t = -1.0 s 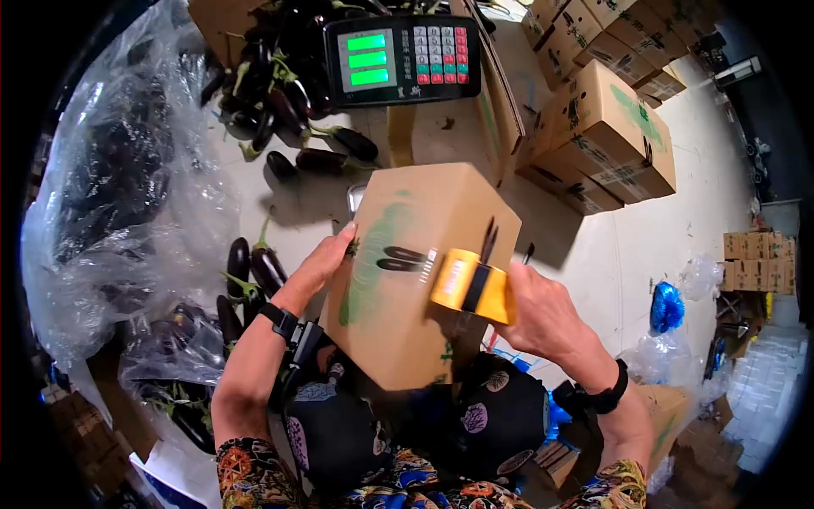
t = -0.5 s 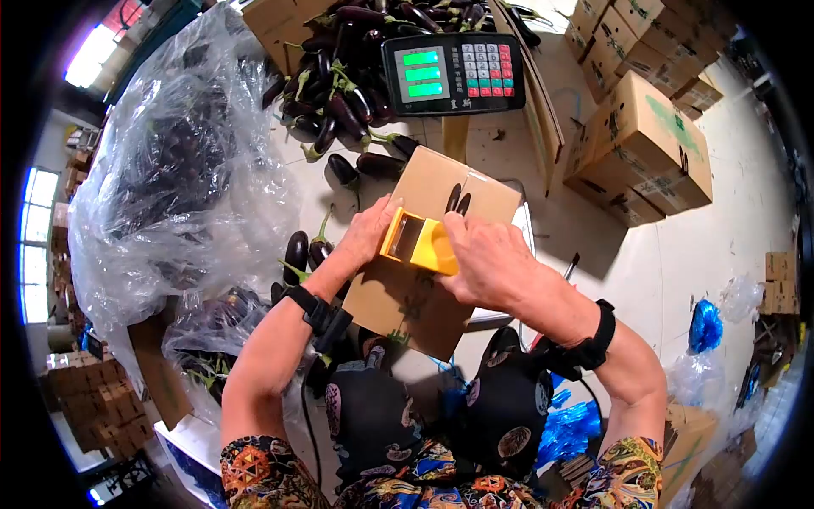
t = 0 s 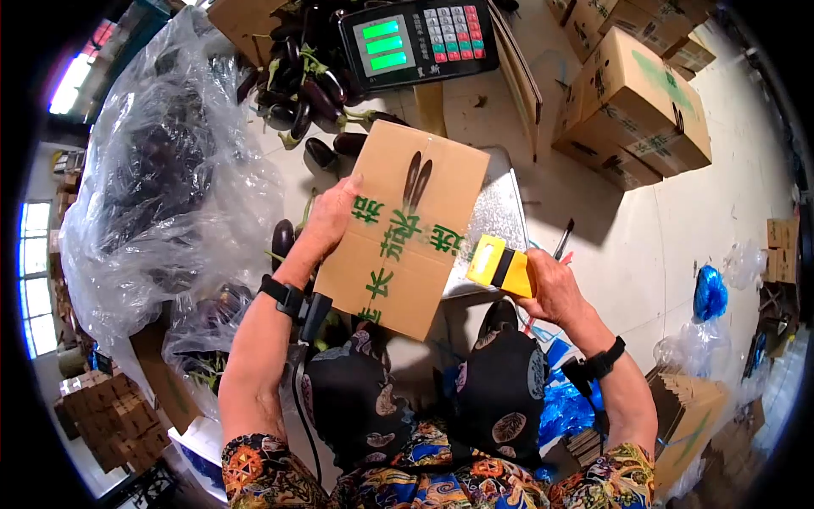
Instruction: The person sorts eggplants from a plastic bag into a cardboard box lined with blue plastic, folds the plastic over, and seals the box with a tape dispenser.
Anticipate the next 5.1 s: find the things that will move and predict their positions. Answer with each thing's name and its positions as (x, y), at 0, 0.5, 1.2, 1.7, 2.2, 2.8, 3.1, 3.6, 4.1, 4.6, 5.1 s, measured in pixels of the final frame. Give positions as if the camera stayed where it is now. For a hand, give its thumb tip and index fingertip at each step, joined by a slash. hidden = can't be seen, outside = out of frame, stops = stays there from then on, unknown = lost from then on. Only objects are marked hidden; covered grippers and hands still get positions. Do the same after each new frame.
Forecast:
cardboard box with green print: (403, 229) (399, 230) (428, 233) (478, 257) (435, 262) (458, 263) (458, 257) stops
yellow tape dispenser: (501, 267) (546, 298) (559, 266) (586, 228) (530, 232) (588, 292) (573, 272) (453, 241) (422, 250) (451, 252) (443, 257)
left hand: (354, 180)/(359, 183) (352, 174)/(357, 183) (395, 194)/(386, 163) (475, 264)/(481, 214) (375, 260)/(391, 267) (393, 181)/(389, 163) (391, 174)/(389, 169) (344, 199)/(380, 214) (365, 233)/(380, 235) (286, 205)/(292, 211) (315, 211)/(323, 221)
right hand: (515, 292)/(528, 261) (553, 315)/(568, 295) (552, 271)/(571, 254) (590, 217)/(583, 212) (534, 220)/(527, 221) (608, 283)/(584, 272) (587, 264)/(572, 251) (442, 291)/(469, 222) (419, 290)/(432, 231) (456, 290)/(467, 237) (449, 290)/(462, 244)

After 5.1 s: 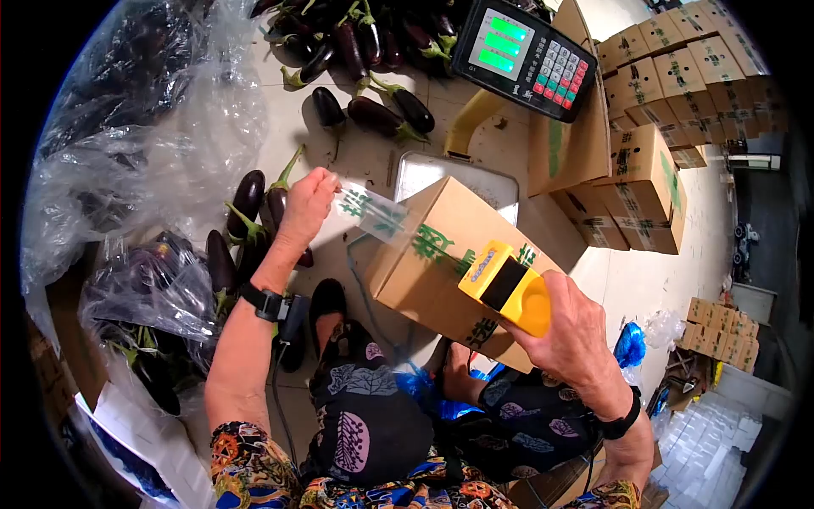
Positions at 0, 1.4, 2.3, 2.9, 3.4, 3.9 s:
cardboard box with green print: (460, 271) (464, 272) (496, 291) (507, 295) (515, 298) (476, 286)
yellow tape dispenser: (506, 288) (511, 290) (577, 348) (544, 332) (534, 338) (546, 324)
left hand: (334, 179)/(336, 194) (455, 187)/(447, 165) (465, 210)/(468, 184) (472, 199)/(453, 163) (477, 200)/(457, 169) (482, 202)/(466, 165)
right hand: (512, 323)/(543, 285) (521, 327)/(539, 276) (576, 365)/(598, 342) (534, 342)/(555, 325) (540, 350)/(550, 343) (517, 312)/(521, 307)

